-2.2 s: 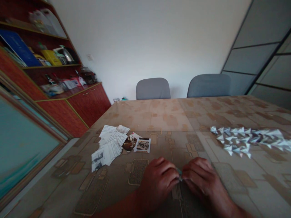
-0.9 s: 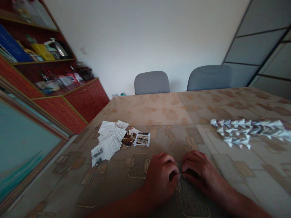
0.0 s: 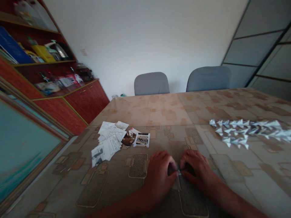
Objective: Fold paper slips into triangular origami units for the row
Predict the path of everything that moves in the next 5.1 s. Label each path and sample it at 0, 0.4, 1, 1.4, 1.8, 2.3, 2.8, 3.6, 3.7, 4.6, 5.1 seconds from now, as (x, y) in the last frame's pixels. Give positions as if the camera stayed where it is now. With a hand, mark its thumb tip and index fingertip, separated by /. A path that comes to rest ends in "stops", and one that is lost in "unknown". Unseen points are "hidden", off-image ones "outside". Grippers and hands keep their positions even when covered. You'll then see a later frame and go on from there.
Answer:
left hand: (176, 172)/(175, 170) (180, 173)/(179, 176) (177, 168)/(176, 175) (180, 170)/(178, 171) (175, 169)/(176, 171) (176, 166)/(177, 172) (178, 174)/(176, 177) (179, 175)/(177, 177) (180, 176)/(177, 178) (181, 174)/(180, 176) (179, 171)/(176, 174)
right hand: (186, 170)/(183, 171) (186, 169)/(182, 172) (181, 170)/(183, 175) (180, 165)/(182, 170) (180, 167)/(183, 173) (180, 166)/(182, 171) (181, 170)/(182, 173) (181, 168)/(183, 174) (180, 167)/(183, 175) (181, 162)/(185, 171) (182, 165)/(182, 174)

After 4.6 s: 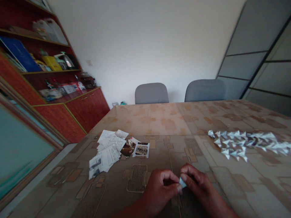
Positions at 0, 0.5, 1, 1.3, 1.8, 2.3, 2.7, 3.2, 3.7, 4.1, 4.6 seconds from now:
small pale blue folded paper slip: (182, 183) (180, 182) (181, 186) (181, 178) (179, 176) (179, 176) (180, 175) (180, 175) (180, 175) (178, 176) (177, 173)
left hand: (181, 188)/(180, 191) (179, 185)/(177, 188) (179, 189)/(179, 196) (179, 181)/(177, 186) (178, 182)/(177, 189) (176, 182)/(175, 181) (178, 181)/(177, 178) (176, 181)/(179, 178) (178, 179)/(181, 180) (177, 178)/(177, 179) (176, 176)/(173, 180)
right hand: (181, 174)/(185, 185) (182, 178)/(182, 188) (182, 179)/(185, 190) (184, 173)/(182, 179) (182, 178)/(182, 182) (182, 177)/(183, 182) (183, 176)/(184, 183) (182, 176)/(185, 182) (183, 173)/(182, 178) (183, 175)/(182, 181) (183, 174)/(182, 175)

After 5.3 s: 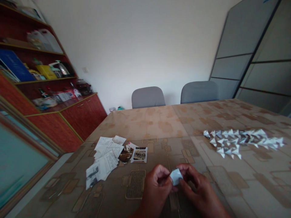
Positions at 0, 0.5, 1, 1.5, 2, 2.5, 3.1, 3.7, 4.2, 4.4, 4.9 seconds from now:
small pale blue folded paper slip: (176, 177) (178, 177) (176, 172) (177, 178) (178, 179) (179, 181) (179, 185) (180, 185) (183, 191) (184, 191) (181, 190)
left hand: (172, 178)/(170, 179) (171, 183)/(181, 182) (169, 177)/(173, 179) (172, 183)/(175, 177) (174, 187)/(176, 176) (174, 183)/(175, 174) (174, 180)/(179, 177) (180, 187)/(179, 181) (182, 197)/(181, 186) (182, 198)/(182, 188) (179, 191)/(180, 188)
right hand: (179, 179)/(176, 174) (179, 179)/(179, 181) (178, 182)/(174, 171) (181, 180)/(177, 177) (185, 180)/(181, 181) (185, 181)/(182, 183) (183, 183)/(181, 185) (184, 183)/(181, 185) (188, 190)/(186, 193) (189, 191)/(186, 193) (187, 191)/(182, 191)

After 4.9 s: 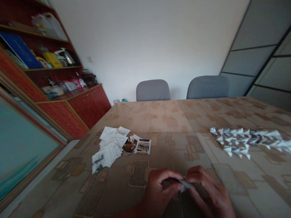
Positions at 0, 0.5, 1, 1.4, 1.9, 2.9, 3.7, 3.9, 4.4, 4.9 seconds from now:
small pale blue folded paper slip: (185, 184) (183, 182) (183, 182) (181, 183) (178, 174) (181, 183) (182, 181) (181, 181) (182, 182) (182, 178)
left hand: (183, 184)/(184, 181) (179, 182)/(182, 181) (180, 182)/(182, 181) (182, 180)/(181, 183) (179, 169)/(173, 171) (182, 177)/(178, 181) (182, 174)/(180, 177) (181, 175)/(181, 178) (179, 176)/(181, 179) (178, 169)/(179, 176)
right hand: (191, 185)/(187, 185) (188, 185)/(181, 182) (186, 183)/(183, 182) (187, 180)/(183, 183) (186, 173)/(185, 178) (183, 176)/(184, 180) (185, 177)/(184, 184) (184, 177)/(183, 183) (185, 175)/(183, 181) (185, 171)/(185, 176)

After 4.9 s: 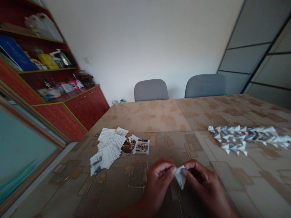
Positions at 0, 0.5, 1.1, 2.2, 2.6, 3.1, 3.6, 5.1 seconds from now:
small pale blue folded paper slip: (181, 177) (181, 182) (180, 183) (182, 184) (180, 178) (177, 177) (179, 179) (180, 180)
left hand: (176, 169)/(177, 175) (180, 172)/(178, 175) (177, 174)/(177, 176) (182, 177)/(185, 183) (178, 171)/(180, 176) (178, 170)/(178, 175) (180, 176)/(181, 179) (180, 180)/(176, 175)
right hand: (183, 170)/(183, 175) (183, 173)/(183, 180) (182, 174)/(182, 180) (186, 173)/(186, 181) (186, 171)/(184, 175) (182, 175)/(183, 180) (181, 174)/(185, 179) (181, 172)/(185, 180)

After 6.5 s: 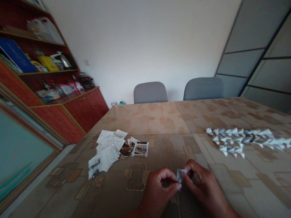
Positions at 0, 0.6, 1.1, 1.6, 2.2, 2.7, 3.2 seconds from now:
left hand: (179, 186)/(177, 186) (175, 180)/(171, 179) (180, 180)/(178, 188) (177, 181)/(178, 188) (178, 180)/(178, 184) (178, 178)/(178, 189) (180, 180)/(179, 184)

